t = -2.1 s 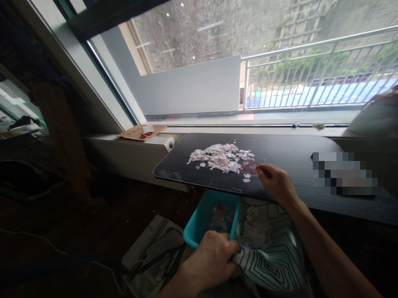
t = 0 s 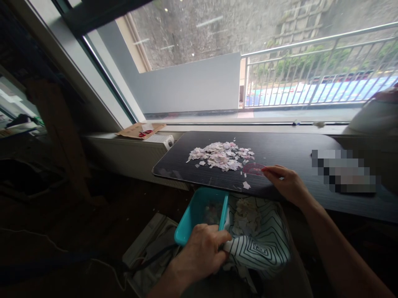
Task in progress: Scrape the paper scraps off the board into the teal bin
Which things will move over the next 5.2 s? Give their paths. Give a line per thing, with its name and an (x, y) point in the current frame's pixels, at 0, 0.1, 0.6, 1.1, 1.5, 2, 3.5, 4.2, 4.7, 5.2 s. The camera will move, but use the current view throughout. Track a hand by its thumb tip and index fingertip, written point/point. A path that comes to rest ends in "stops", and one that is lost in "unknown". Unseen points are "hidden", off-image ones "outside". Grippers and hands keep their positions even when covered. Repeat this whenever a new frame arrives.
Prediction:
teal plastic bin: (202, 216) (202, 216) (201, 217) (203, 215) (202, 215) (202, 215) (209, 215) stops
striped plastic bag: (257, 238) (257, 239) (255, 237) (257, 236) (257, 237) (256, 238) (265, 242) stops
translucent pink scraper: (254, 170) (249, 168) (255, 176) (253, 176) (255, 173) (262, 187) (258, 161) (247, 157) (253, 158) (249, 161)
left hand: (223, 252)/(226, 249) (222, 252)/(226, 250) (222, 250)/(225, 248) (224, 249)/(227, 247) (222, 249)/(225, 249) (223, 249)/(226, 248) (229, 251)/(231, 251) (229, 258)/(233, 256) stops
right hand: (264, 173)/(260, 173) (261, 172)/(258, 172) (267, 178)/(263, 179) (263, 176)/(260, 177) (267, 175)/(263, 176) (274, 187)/(270, 188) (270, 165)/(265, 164) (256, 161)/(252, 159) (260, 161)/(256, 159) (259, 164)/(255, 161)

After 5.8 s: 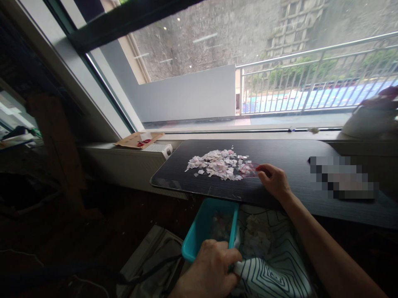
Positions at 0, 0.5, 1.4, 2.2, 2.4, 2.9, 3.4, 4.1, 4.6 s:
translucent pink scraper: (249, 169) (250, 171) (252, 171) (255, 169) (252, 170) (247, 174) (240, 181) (235, 191) (243, 184)
right hand: (261, 172)/(257, 171) (262, 173)/(257, 172) (264, 171)/(260, 170) (265, 170)/(261, 170) (264, 171)/(259, 171) (259, 175)/(254, 175) (252, 182)/(247, 181) (246, 191)/(242, 191) (255, 185)/(251, 184)

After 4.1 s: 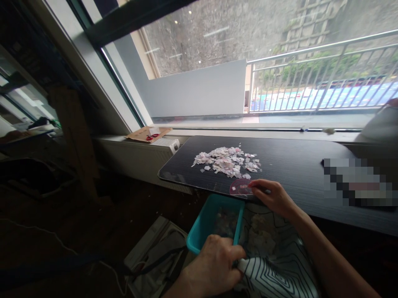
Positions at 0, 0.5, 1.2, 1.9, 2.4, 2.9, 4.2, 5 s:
translucent pink scraper: (241, 189) (250, 182) (244, 189) (261, 169) (260, 175) stops
right hand: (252, 189)/(248, 189) (262, 184)/(258, 183) (260, 188)/(255, 187) (271, 174)/(266, 172) (272, 175)/(266, 175) stops

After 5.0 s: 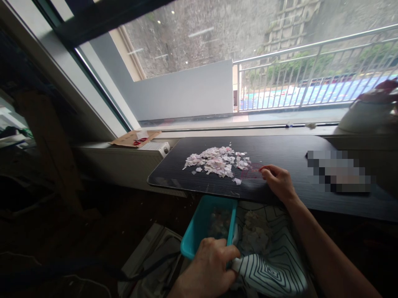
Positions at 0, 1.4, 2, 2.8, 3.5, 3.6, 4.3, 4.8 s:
translucent pink scraper: (252, 171) (249, 174) (246, 173) (245, 174) (242, 176) (248, 176) (250, 178) (243, 177)
right hand: (262, 171)/(258, 173) (259, 173)/(255, 171) (259, 173)/(254, 171) (257, 175)/(253, 172) (256, 178)/(251, 175) (258, 178)/(253, 175) (262, 181)/(257, 178) (255, 180)/(250, 177)

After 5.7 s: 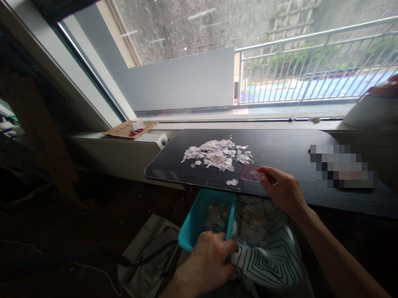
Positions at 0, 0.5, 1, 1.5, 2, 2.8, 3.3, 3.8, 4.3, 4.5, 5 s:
teal plastic bin: (208, 219) (209, 218) (209, 218) (209, 218) (209, 218) (209, 218) (208, 218) (196, 218) (196, 218) (201, 217) (206, 214)
striped plastic bag: (265, 244) (265, 244) (268, 245) (268, 245) (267, 244) (268, 245) (265, 243) (252, 239) (251, 238) (257, 239) (259, 238)
translucent pink scraper: (250, 173) (241, 175) (235, 181) (233, 176) (246, 175) (234, 179) (242, 173) (246, 179) (247, 182) (247, 170) (245, 164)
left hand: (230, 265)/(232, 259) (232, 266)/(233, 258) (233, 268)/(234, 258) (233, 267)/(234, 257) (233, 264)/(233, 256) (233, 266)/(233, 257) (230, 263)/(230, 257) (214, 255)/(218, 255) (216, 253)/(218, 255) (223, 256)/(225, 256) (226, 253)/(227, 249)
right hand: (261, 175)/(256, 172) (254, 178)/(248, 175) (248, 182)/(242, 179) (245, 181)/(240, 178) (258, 178)/(252, 174) (246, 181)/(240, 179) (254, 175)/(250, 172) (257, 178)/(252, 176) (260, 182)/(255, 180) (259, 171)/(255, 168) (253, 165)/(251, 163)

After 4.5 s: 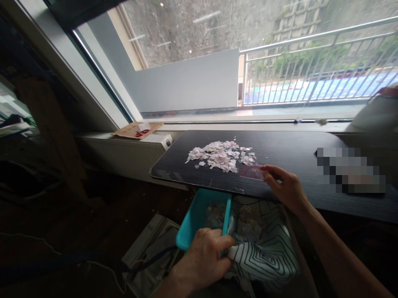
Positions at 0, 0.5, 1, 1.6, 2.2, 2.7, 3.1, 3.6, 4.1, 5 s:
teal plastic bin: (205, 218) (209, 215) (213, 218) stops
striped plastic bag: (261, 242) (263, 241) (268, 243) stops
translucent pink scraper: (251, 171) (249, 166) (258, 170) (260, 169) (256, 173) (251, 176) (257, 170) (254, 176) (247, 173) (258, 171)
left hand: (226, 257)/(228, 257) (229, 255)/(230, 251) (238, 265)/(236, 258) (238, 263)/(234, 261) (237, 264)/(234, 261) (238, 263)/(234, 260) (237, 262)/(234, 260) (237, 263)/(233, 261) (237, 264)/(234, 260) (239, 266)/(234, 259)
right hand: (264, 173)/(260, 170) (257, 167)/(255, 165) (267, 169)/(264, 168) (269, 170)/(265, 169) (268, 171)/(263, 170) (263, 174)/(259, 172) (268, 170)/(264, 168) (265, 173)/(260, 172) (257, 176)/(254, 173) (265, 176)/(263, 173)

